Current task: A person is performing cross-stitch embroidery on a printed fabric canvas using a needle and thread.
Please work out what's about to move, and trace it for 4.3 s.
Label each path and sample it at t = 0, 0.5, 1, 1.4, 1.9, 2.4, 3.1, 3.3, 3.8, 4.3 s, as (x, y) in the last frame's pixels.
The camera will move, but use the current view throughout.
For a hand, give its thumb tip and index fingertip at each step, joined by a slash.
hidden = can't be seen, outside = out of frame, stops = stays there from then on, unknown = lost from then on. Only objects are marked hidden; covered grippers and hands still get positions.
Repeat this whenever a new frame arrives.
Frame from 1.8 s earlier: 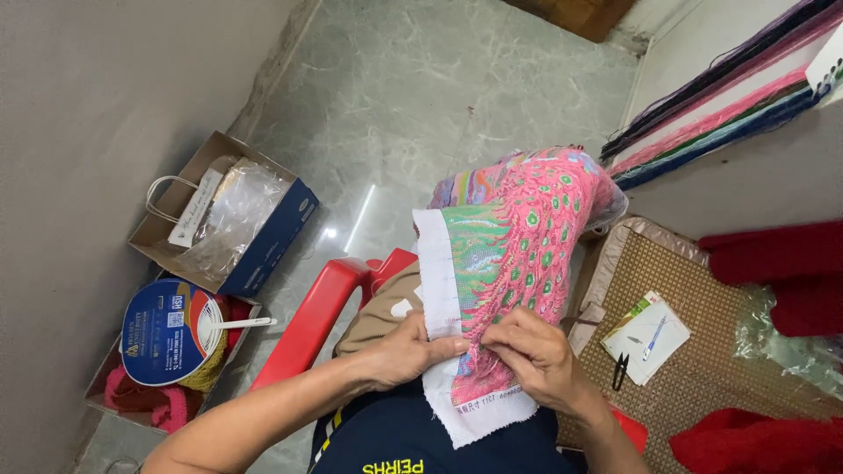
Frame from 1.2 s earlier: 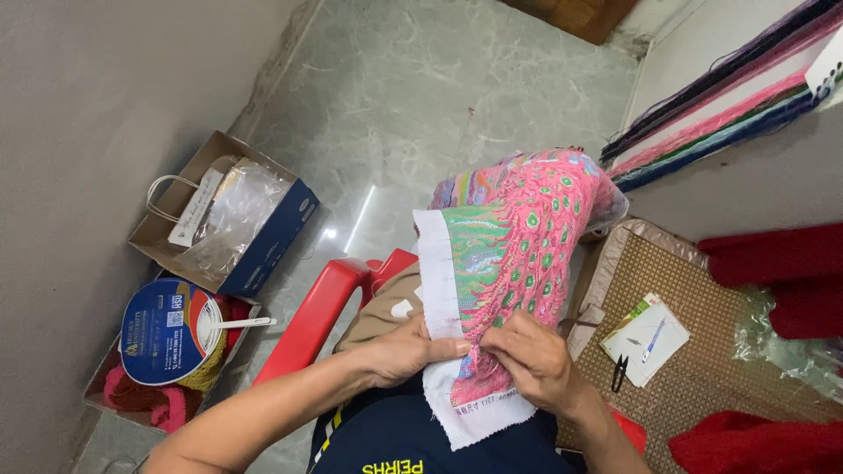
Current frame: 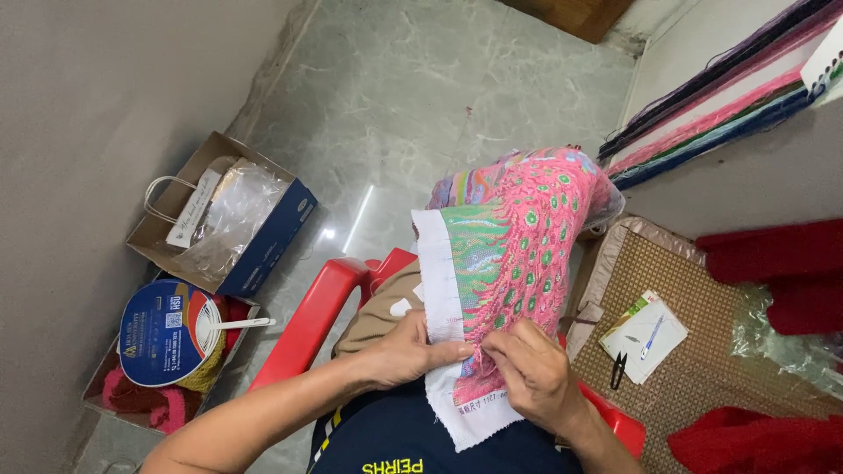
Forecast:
embroidery needle with pink thread: (479, 345) (480, 346) (478, 346) (481, 345) (480, 343) (480, 343) (470, 348) (460, 344) (521, 274) (481, 342)
right hand: (492, 345)/(485, 346) (491, 344)/(486, 344) (491, 343)/(485, 344) (493, 345)/(487, 340) (494, 344)/(487, 337) (492, 341)/(487, 339) (476, 357)/(475, 343) (467, 354)/(465, 342) (600, 244)/(585, 241) (498, 353)/(486, 342)

